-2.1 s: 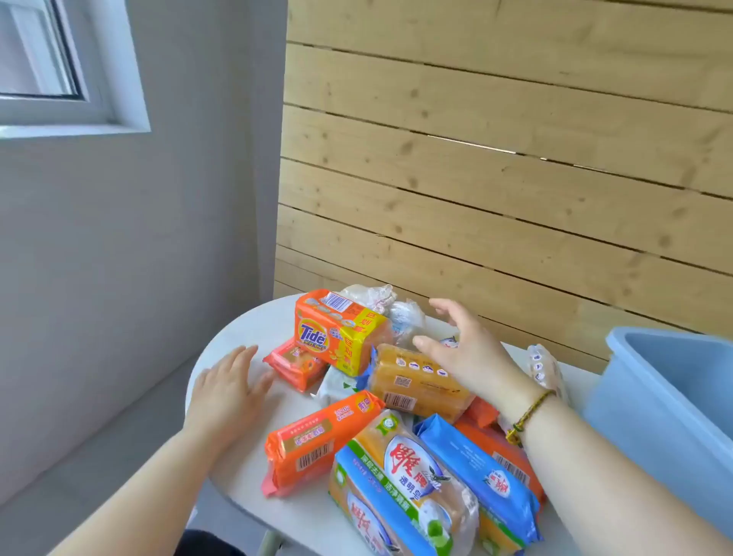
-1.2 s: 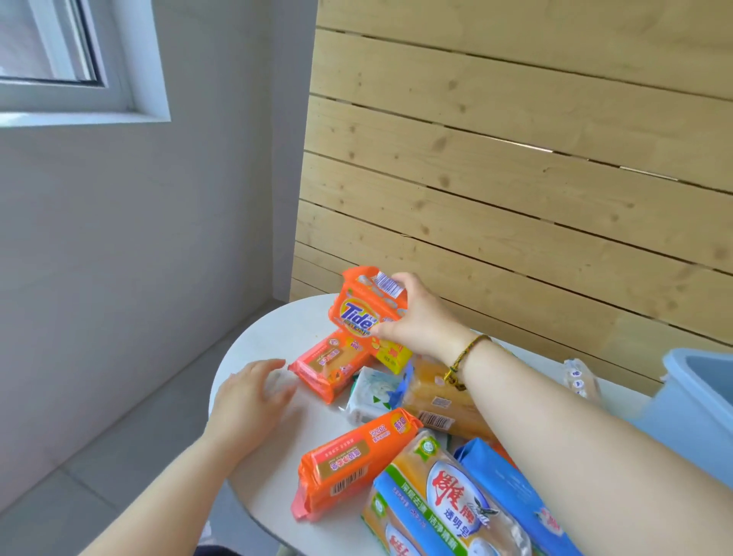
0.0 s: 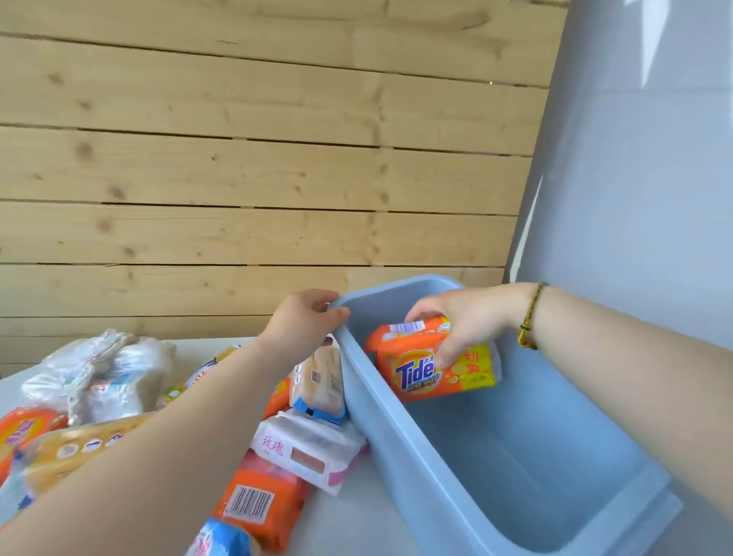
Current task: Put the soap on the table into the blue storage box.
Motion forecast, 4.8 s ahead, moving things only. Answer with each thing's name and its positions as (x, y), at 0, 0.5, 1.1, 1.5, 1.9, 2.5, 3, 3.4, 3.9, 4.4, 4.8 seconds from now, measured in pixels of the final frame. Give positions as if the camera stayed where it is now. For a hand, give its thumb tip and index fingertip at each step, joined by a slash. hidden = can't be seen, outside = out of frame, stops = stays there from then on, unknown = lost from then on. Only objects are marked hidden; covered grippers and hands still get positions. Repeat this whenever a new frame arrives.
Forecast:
orange Tide soap pack: (433, 360) (416, 383) (418, 376) (408, 368) (413, 372) stops
amber soap in clear and blue wrapper: (80, 449) (80, 449) (80, 449) (80, 449) (80, 449) (80, 449) (110, 458) (110, 452) (258, 295) (455, 375) (441, 420)
left hand: (345, 304)/(338, 289) (345, 300)/(346, 289) (349, 293)/(353, 286) (347, 293)/(351, 287) (339, 289)/(347, 279) (52, 489)/(74, 453) outside/(62, 507) outside/(68, 496) (123, 503)/(117, 438) (395, 370)/(370, 317) (397, 370)/(377, 316)
right hand: (432, 369)/(402, 327) (416, 387)/(384, 353) (408, 350)/(418, 328) (423, 380)/(430, 363) (422, 352)/(427, 327) (328, 334)/(327, 341) (126, 498)/(120, 392) (120, 462)/(120, 421) (280, 303)/(269, 264) (463, 373)/(443, 353) (434, 422)/(421, 393)

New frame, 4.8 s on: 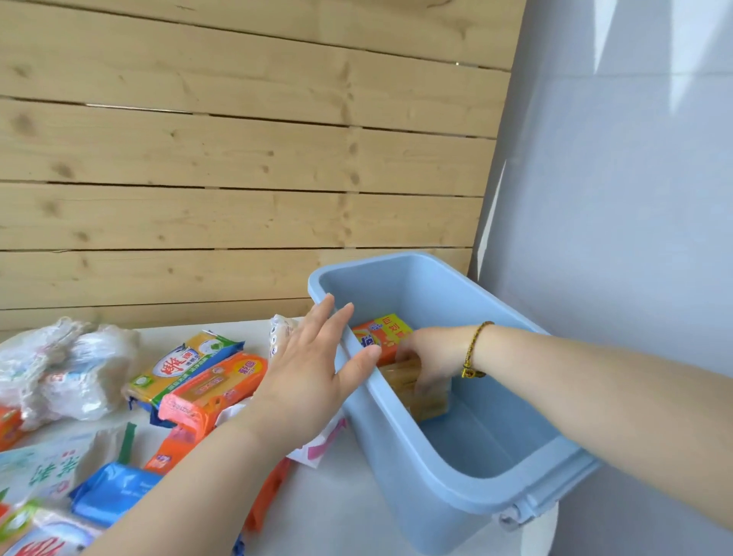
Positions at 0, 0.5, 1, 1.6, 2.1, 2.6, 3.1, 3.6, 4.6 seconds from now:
amber soap in clear and blue wrapper: (415, 390) (424, 399) (419, 402) (426, 399) stops
blue and yellow Diao soap bar: (114, 493) (114, 493) (114, 493) (114, 493) (114, 493) (134, 519) (380, 262) (397, 346) (402, 374)
left hand: (371, 340)/(350, 290) (371, 339)/(354, 293) (372, 338)/(355, 294) (291, 407)/(291, 365) outside/(70, 471) outside/(70, 475) (233, 360)/(242, 317) (364, 329)/(329, 279) (366, 332)/(333, 280)
right hand: (408, 392)/(395, 367) (408, 384)/(415, 376) (425, 428)/(430, 396) (393, 333)/(405, 332) (144, 550)/(174, 456) (161, 512)/(161, 444) (399, 283)/(385, 230) (419, 354)/(410, 330) (412, 403)/(392, 342)

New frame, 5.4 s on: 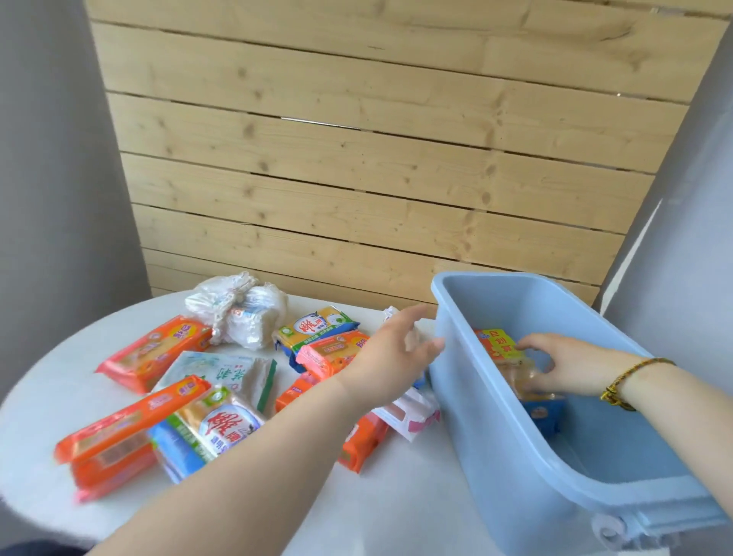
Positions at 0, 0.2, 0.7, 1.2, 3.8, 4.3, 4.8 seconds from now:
large Diao soap double pack: (208, 433) (208, 433) (208, 433) (199, 465) (552, 464) (536, 443) (531, 440)
left hand: (440, 332)/(429, 299) (305, 336)/(317, 318) (125, 442)/(133, 408) (122, 435)/(130, 398) (473, 330)/(495, 293) (474, 328)/(494, 297) (474, 326)/(492, 300)
right hand: (512, 384)/(505, 343) (519, 329)/(511, 337) (265, 346)/(279, 316) (194, 487)/(214, 375) (550, 460)/(515, 428) (529, 425)/(559, 426) (557, 492)/(482, 372)

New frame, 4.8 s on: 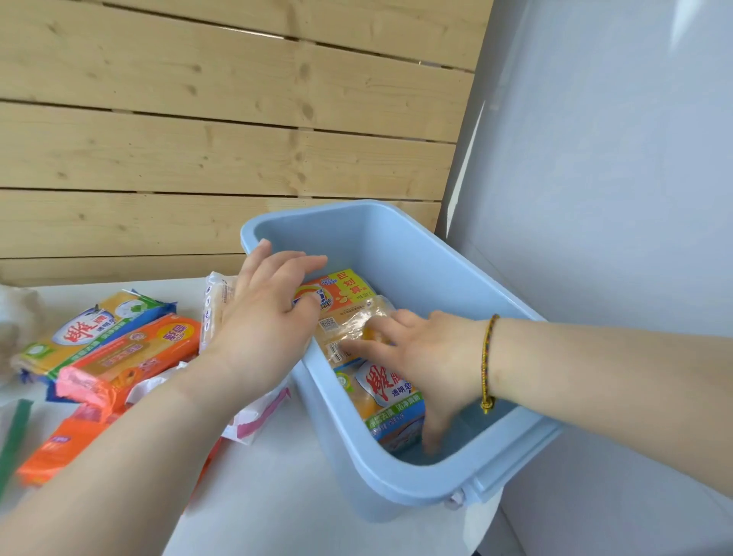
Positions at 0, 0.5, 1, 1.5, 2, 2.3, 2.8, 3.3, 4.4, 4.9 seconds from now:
large Diao soap double pack: (384, 398) (376, 398) (405, 398) (392, 386) stops
blue and yellow Diao soap bar: (92, 332) (92, 332) (92, 332) (92, 332) (92, 332) (81, 349) (31, 336) (106, 189) hidden (440, 427)
left hand: (303, 283)/(321, 244) (297, 285)/(326, 248) (300, 306)/(303, 263) outside outside outside outside outside (306, 248)/(323, 235) (305, 249)/(324, 243)
right hand: (415, 440)/(329, 332) (384, 419)/(307, 331) (361, 381)/(344, 334) (189, 272)/(186, 286) (77, 319)/(70, 316) (114, 321)/(63, 310) (83, 340)/(17, 295) (164, 250)/(108, 164) unknown

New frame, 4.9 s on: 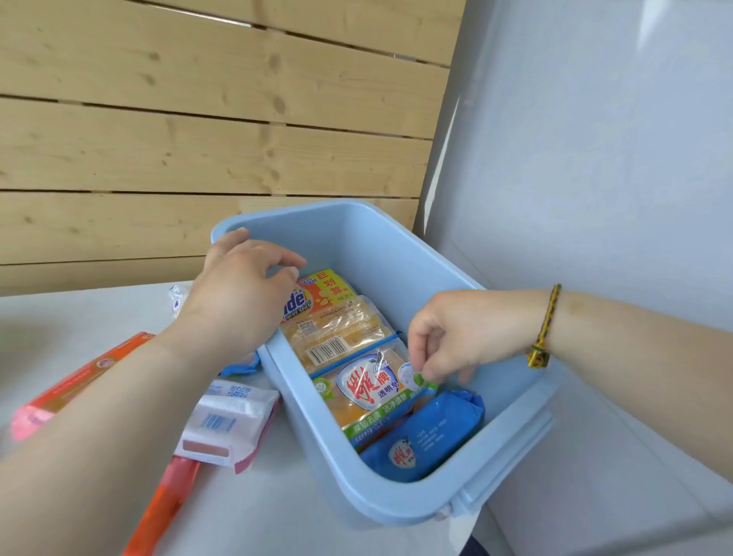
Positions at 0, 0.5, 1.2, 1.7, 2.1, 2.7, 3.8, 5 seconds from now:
small orange-wrapped soap bar: (82, 384) (82, 384) (82, 384) (82, 384) (82, 409) (45, 335) (374, 282) (371, 300)
left hand: (281, 253)/(301, 246) (281, 251)/(304, 250) (253, 272)/(269, 254) outside outside outside (269, 294)/(290, 262) (254, 309)/(293, 268)
right hand: (424, 375)/(412, 380) (422, 374)/(402, 376) (394, 272)/(386, 289) outside (118, 434)/(45, 365) (13, 362)/(8, 309) (374, 230)/(363, 217) (397, 313)/(379, 314)

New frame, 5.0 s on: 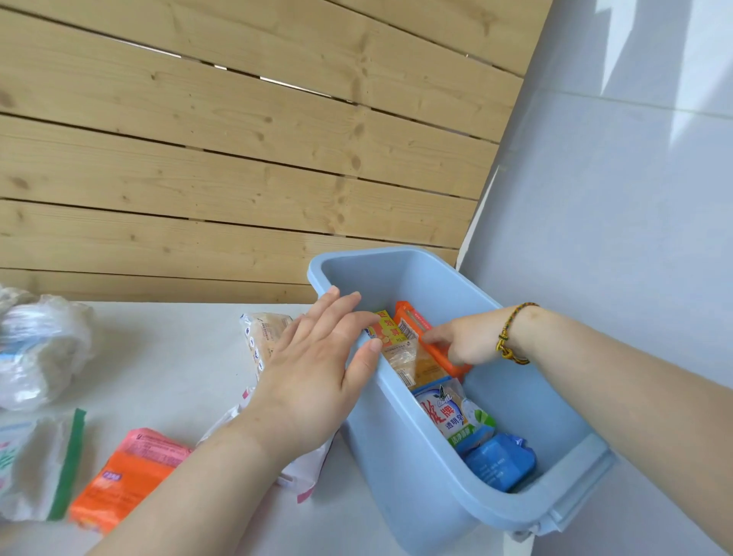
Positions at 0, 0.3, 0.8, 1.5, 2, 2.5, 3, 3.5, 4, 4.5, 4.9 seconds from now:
small orange-wrapped soap bar: (429, 338) (425, 337) (442, 353) stops
white and pink rose soap pack: (300, 468) (300, 468) (300, 468) (300, 468) (253, 441) (323, 351) (437, 306) (429, 311) (433, 330) (495, 387) (490, 392)
left hand: (371, 335)/(386, 304) (371, 335)/(386, 306) (370, 341)/(372, 299) (157, 511)/(153, 431) (141, 500)/(148, 429) (286, 393)/(295, 306) (428, 312)/(414, 282) (423, 314)/(403, 291) (432, 333)/(423, 301) (415, 298)/(413, 286) (409, 294)/(410, 291)
right hand: (455, 352)/(432, 352) (449, 361)/(419, 348) (437, 343)/(414, 334) (258, 416)/(257, 392) (285, 475)/(277, 396) (314, 375)/(308, 321) (490, 390)/(479, 393) (485, 417)/(479, 428) (422, 338)/(423, 298) (495, 371)/(500, 355) (504, 393)/(497, 387)

